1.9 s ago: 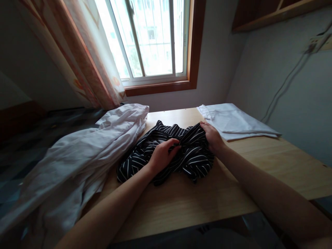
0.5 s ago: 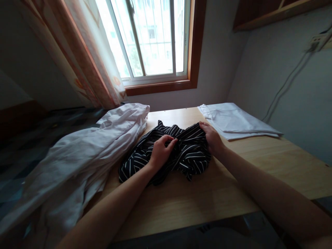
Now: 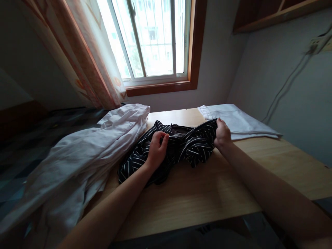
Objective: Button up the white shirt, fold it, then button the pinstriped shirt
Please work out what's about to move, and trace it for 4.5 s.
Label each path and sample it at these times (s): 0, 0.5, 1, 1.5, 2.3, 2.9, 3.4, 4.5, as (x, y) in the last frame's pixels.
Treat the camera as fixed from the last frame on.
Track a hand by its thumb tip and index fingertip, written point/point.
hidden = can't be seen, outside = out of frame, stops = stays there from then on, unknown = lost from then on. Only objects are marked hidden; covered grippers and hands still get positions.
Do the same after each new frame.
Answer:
black pinstriped shirt: (172, 148) (174, 156) (173, 163) (172, 166) (173, 169) (173, 169) (173, 169) (177, 166)
left hand: (166, 135)/(166, 137) (151, 126)/(150, 129) (159, 130)/(158, 134) (166, 138)/(169, 135) (180, 147)/(183, 143) (178, 144)/(179, 143) (180, 143)/(178, 144) (180, 151)/(177, 157)
right hand: (218, 117)/(215, 120) (218, 114)/(216, 115) (183, 143)/(180, 142) (183, 140)/(183, 144) (185, 135)/(185, 140) (183, 139)/(183, 142) (185, 137)/(187, 143) (205, 118)/(200, 123)

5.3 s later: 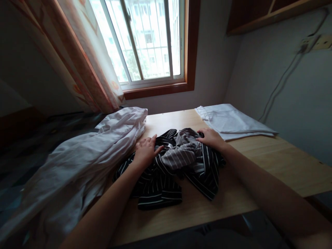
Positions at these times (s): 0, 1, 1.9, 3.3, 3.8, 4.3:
black pinstriped shirt: (174, 166) (176, 170) (170, 156) (188, 162) (130, 162) (107, 162)
left hand: (162, 146)/(157, 137) (168, 148)/(164, 146) (157, 114)/(156, 120) (178, 118)/(185, 123) unknown
right hand: (197, 139)/(196, 134) (192, 148)/(188, 140) (204, 124)/(199, 112) (204, 105)/(201, 97) (213, 121)/(212, 118) (219, 121)/(218, 117)

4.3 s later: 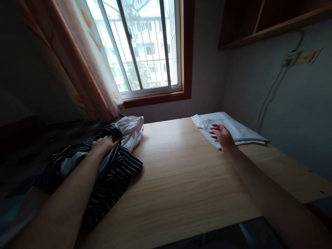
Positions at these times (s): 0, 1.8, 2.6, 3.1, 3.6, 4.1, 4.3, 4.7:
black pinstriped shirt: (104, 173) (87, 180) stops
white button-up shirt: (233, 129) (215, 181) (222, 168) (181, 185) (185, 185) (181, 188) (182, 190) (182, 191)
left hand: (124, 139)/(114, 143) (175, 156)/(181, 145) unknown

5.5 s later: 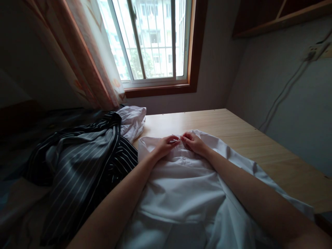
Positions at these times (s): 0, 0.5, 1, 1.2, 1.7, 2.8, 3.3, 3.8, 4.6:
left hand: (180, 142)/(180, 141) (181, 143)/(180, 143) (180, 143)/(180, 143) (178, 141)/(176, 143) (173, 140)/(177, 136) (186, 148)/(189, 150) (187, 150)/(188, 150) (187, 150)/(186, 152) (185, 151)/(187, 154)
right hand: (180, 138)/(183, 142) (180, 139)/(182, 143) (179, 140)/(182, 143) (179, 140)/(184, 143) (191, 126)/(192, 131) (204, 121)/(205, 127) (204, 122)/(205, 128) (202, 123)/(202, 129) (199, 124)/(201, 129)

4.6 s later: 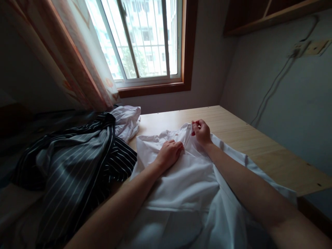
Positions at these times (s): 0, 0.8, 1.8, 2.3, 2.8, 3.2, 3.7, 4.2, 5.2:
white button-up shirt: (185, 185) (186, 187) (186, 186) (187, 185) (189, 177) (190, 171) (191, 173) stops
left hand: (180, 148)/(182, 151) (181, 145)/(177, 150) (181, 149)/(181, 151) (179, 144)/(176, 148) (175, 132)/(173, 134) (184, 137)/(184, 134) (179, 142)/(178, 145) unknown

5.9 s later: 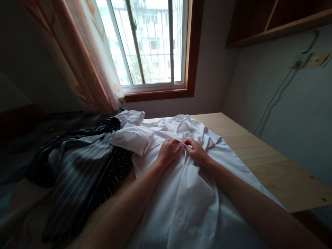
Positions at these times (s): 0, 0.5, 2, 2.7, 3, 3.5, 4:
left hand: (180, 145)/(180, 144) (175, 147)/(179, 146) (180, 147)/(179, 149) (182, 149)/(180, 148) (179, 153)/(184, 147) (180, 157)/(182, 155) (176, 155)/(178, 154)
right hand: (185, 145)/(184, 146) (185, 144)/(184, 145) (181, 149)/(180, 150) (187, 146)/(184, 144) (189, 142)/(185, 140) (184, 136)/(182, 134) (183, 148)/(173, 142)

